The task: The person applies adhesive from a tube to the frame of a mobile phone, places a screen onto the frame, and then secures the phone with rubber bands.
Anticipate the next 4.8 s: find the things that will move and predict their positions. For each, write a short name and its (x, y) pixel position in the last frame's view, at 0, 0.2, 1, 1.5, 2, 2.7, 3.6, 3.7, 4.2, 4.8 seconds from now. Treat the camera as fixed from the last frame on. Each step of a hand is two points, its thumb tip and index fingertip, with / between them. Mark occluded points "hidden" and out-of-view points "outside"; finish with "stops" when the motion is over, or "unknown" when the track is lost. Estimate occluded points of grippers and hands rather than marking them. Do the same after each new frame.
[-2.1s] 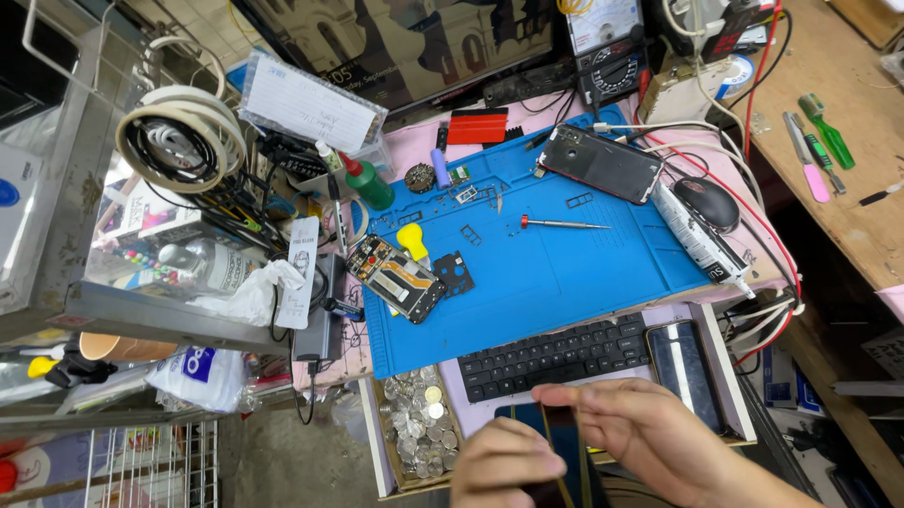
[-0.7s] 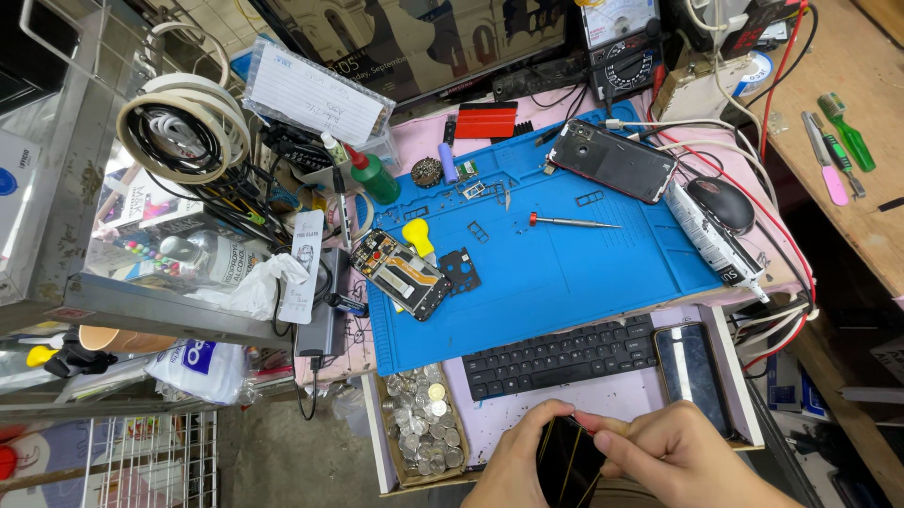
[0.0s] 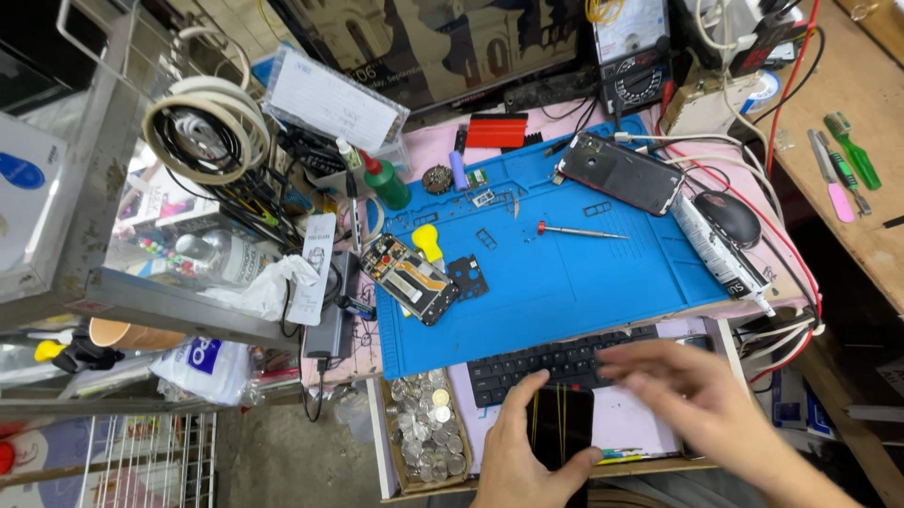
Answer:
black smartphone with yellow rubber bands: (561, 442) (562, 426) (569, 415) (578, 422) (594, 425) (635, 389) (629, 402) (630, 405) (632, 411) (634, 411)
left hand: (592, 455)/(540, 370) (557, 404)/(520, 352) (524, 367)/(520, 334) (529, 376)/(532, 347) (543, 380)/(547, 345) (540, 390)/(537, 357) (552, 403)/(554, 370) stops
right hand: (639, 389)/(617, 364) (583, 450)/(556, 400) (605, 408)/(558, 385) (604, 386)/(548, 366) (625, 386)/(554, 387) (680, 356)/(596, 353) (684, 380)/(591, 374) (686, 382)/(591, 372) (687, 386)/(592, 383) (688, 386)/(593, 382)

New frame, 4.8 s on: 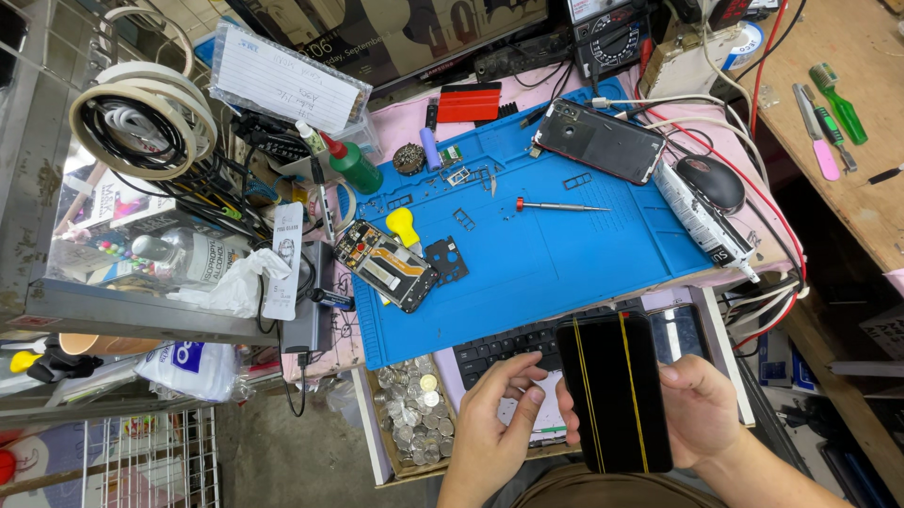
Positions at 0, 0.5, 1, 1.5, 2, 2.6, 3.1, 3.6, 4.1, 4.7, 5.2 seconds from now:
black smartphone with yellow rubber bands: (616, 394) (612, 397) (610, 397) (606, 377) (602, 360) (602, 360) (607, 361) (608, 402) (610, 404) (593, 395) (579, 329)
left hand: (539, 392)/(537, 356) (537, 392)/(535, 356) (535, 391)/(530, 353) (572, 451)/(568, 421) (610, 472)/(603, 446) (579, 436)/(560, 382) (568, 427)/(546, 385) (534, 382)/(530, 327) (547, 378)/(543, 326) (582, 386)/(561, 408) (560, 356)/(532, 378)
right hand: (669, 366)/(575, 366) (668, 367)/(572, 364) (661, 368)/(569, 367) (654, 342)/(569, 344) (642, 330)/(570, 329) (644, 325)/(568, 325) (652, 326)/(573, 326) (637, 390)/(581, 370) (627, 406)/(572, 369) (591, 408)/(567, 376) (571, 338)/(562, 320)

